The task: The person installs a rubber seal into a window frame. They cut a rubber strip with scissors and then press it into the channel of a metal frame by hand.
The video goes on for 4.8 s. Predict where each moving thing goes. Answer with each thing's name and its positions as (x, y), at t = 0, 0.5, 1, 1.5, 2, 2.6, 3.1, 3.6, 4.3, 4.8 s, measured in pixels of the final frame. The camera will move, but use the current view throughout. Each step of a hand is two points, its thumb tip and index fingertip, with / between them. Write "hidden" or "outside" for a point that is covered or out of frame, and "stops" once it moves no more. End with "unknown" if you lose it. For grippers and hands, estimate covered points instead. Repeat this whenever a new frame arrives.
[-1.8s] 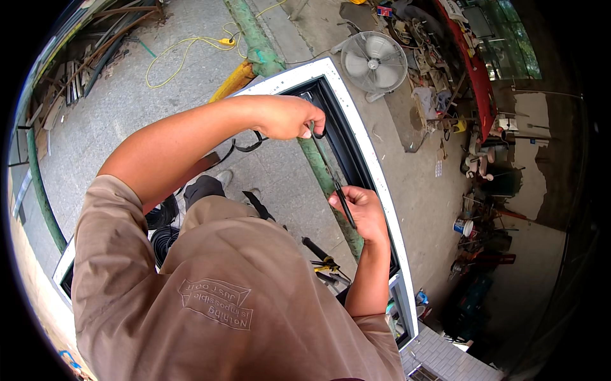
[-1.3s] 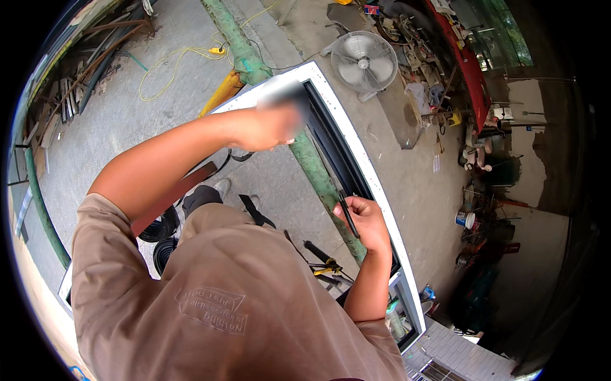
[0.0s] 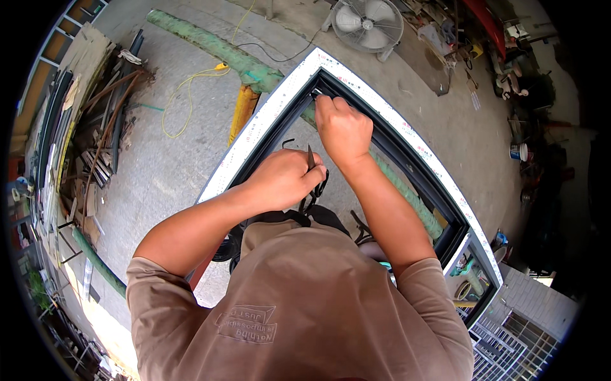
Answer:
black-handled scissors: (311, 164) (315, 167) (319, 168) (325, 171) (325, 168) (326, 170) (323, 173) (317, 173) (313, 175) (311, 175)
left hand: (322, 170)/(316, 175) (323, 174)/(318, 179) (325, 175)/(313, 183) (327, 181)/(319, 184) (327, 179)/(317, 183) (327, 181)/(316, 185) (325, 183)/(318, 186) (321, 180)/(314, 185) stops
right hand: (322, 107)/(323, 105) (325, 103)/(329, 110) (330, 104)/(334, 111) (327, 107)/(330, 111) (329, 109)/(330, 108) (335, 118)/(330, 99) (330, 118)/(326, 99) (332, 123)/(332, 105) (334, 136)/(339, 109) (336, 144)/(346, 113)

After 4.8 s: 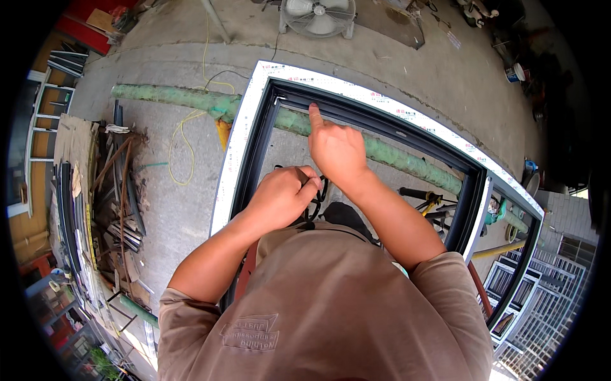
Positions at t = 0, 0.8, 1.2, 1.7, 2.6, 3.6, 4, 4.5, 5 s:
black-handled scissors: (305, 178) (299, 166) (291, 158) (326, 152) (333, 133) (313, 193) (310, 193) stops
long black rubber seal strip: (313, 208) (316, 200) (300, 185) (303, 185) (318, 177) (276, 173) (281, 171) (283, 168) (283, 166)
left hand: (313, 184)/(312, 188) (304, 163)/(307, 170) (303, 154)/(307, 159) (294, 182)/(282, 135) (318, 185)/(312, 165) (279, 183)/(273, 175) (281, 180)/(276, 172) (282, 175)/(280, 172) (282, 173)/(282, 173)
right hand: (321, 139)/(319, 106) (324, 178)/(319, 161) (308, 180)/(309, 149) (320, 164)/(329, 167) (320, 169)/(326, 157) (312, 217)/(320, 204) stops

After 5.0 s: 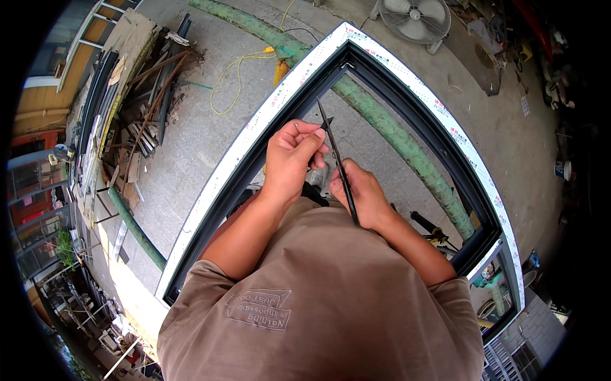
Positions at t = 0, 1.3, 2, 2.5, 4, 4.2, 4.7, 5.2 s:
black-handled scissors: (338, 160) (342, 161) (372, 118) (363, 93) (396, 106) (398, 105) (390, 107) (384, 110)
long black rubber seal strip: (324, 127) (330, 128) (335, 132) (323, 125) (346, 141) (349, 130) (351, 134) (341, 143)
left hand: (320, 132)/(320, 133) (325, 135)/(325, 135) (329, 135)/(330, 134) (327, 127)/(324, 116) (326, 98)/(331, 75) (327, 95)/(329, 75) (329, 93)/(333, 73) (333, 91)/(332, 79)
right hand: (326, 183)/(340, 181) (330, 186)/(348, 183) (341, 140)/(351, 134) (334, 114)/(347, 107) (369, 120)/(379, 121) (372, 117)/(382, 120) (367, 119)/(378, 121) (367, 123)/(383, 120)

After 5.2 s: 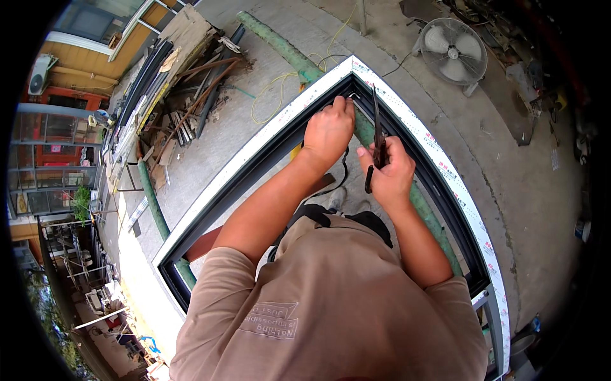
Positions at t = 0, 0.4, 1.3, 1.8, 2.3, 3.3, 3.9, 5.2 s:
black-handled scissors: (378, 139) (423, 115) (490, 270) (490, 275) stops
long black rubber seal strip: (344, 167) (341, 169) (345, 150) (344, 161) (352, 106) (333, 135) (339, 122) (334, 122)
left hand: (343, 119)/(343, 107) (345, 115)/(344, 109) (337, 107)/(337, 102) (339, 118)/(340, 107) (347, 125)/(348, 113) (324, 168)/(323, 146) (314, 163)/(325, 135) (326, 159)/(331, 130)
right hand: (361, 150)/(377, 149) (428, 145)/(445, 128) (481, 289)/(498, 282) (432, 215)/(444, 192) (357, 128)/(357, 104) (362, 132)/(358, 105) (364, 138)/(354, 107) (360, 139)/(346, 113)

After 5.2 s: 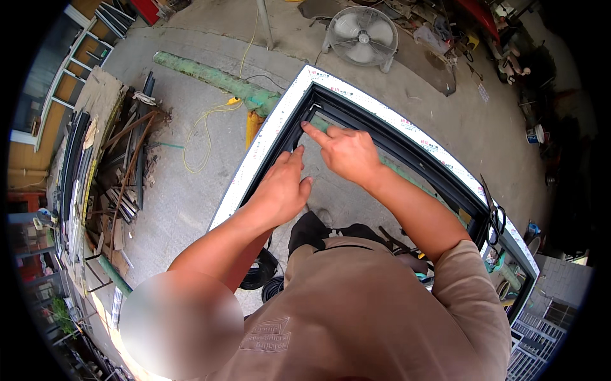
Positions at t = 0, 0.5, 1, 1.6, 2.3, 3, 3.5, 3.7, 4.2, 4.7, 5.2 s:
long black rubber seal strip: (299, 139) (291, 142) (291, 141) (292, 143) (294, 145) (293, 179) (287, 185) (282, 189) (289, 208) (274, 203) (317, 142)
left hand: (306, 180)/(299, 149) (304, 179)/(293, 147) (304, 179)/(293, 147) (307, 179)/(293, 146) (311, 178)/(304, 165) (295, 206)/(288, 195) (271, 220)/(279, 214) (262, 247)/(267, 246) (267, 286)/(264, 282) (333, 169)/(324, 156) (332, 156)/(324, 150)
right hand: (329, 147)/(308, 126) (323, 152)/(301, 133) (318, 154)/(298, 136) (318, 157)/(298, 137) (323, 154)/(298, 140) (322, 151)/(295, 136) (323, 151)/(296, 136) (325, 151)/(298, 136) (329, 146)/(301, 132) (335, 134)/(306, 122) (335, 127)/(309, 115)

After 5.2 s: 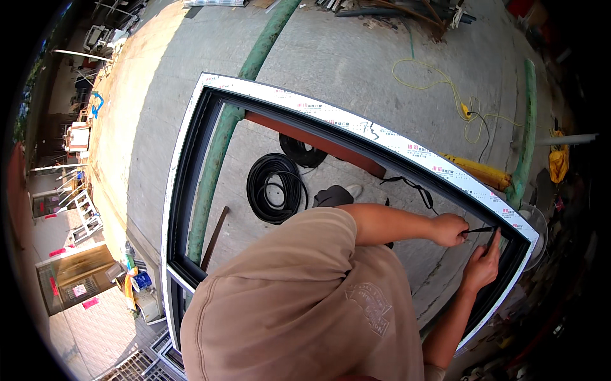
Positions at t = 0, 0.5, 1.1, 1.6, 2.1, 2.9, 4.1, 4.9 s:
long black rubber seal strip: (475, 231) (424, 214) (434, 198) (444, 193) (453, 200) (451, 197) (455, 202) (446, 197)
left hand: (460, 242)/(463, 233) (394, 212)/(392, 206) (400, 208)/(396, 205) (407, 195)/(423, 185) (422, 191)/(439, 184) (418, 188)/(433, 185) stops
right hand: (488, 248)/(500, 229) (484, 254)/(498, 235) (481, 247)/(494, 227) (478, 245)/(490, 225) (473, 242)/(489, 224) (468, 241)/(486, 221) (484, 228)/(486, 230) (476, 213)/(469, 216)

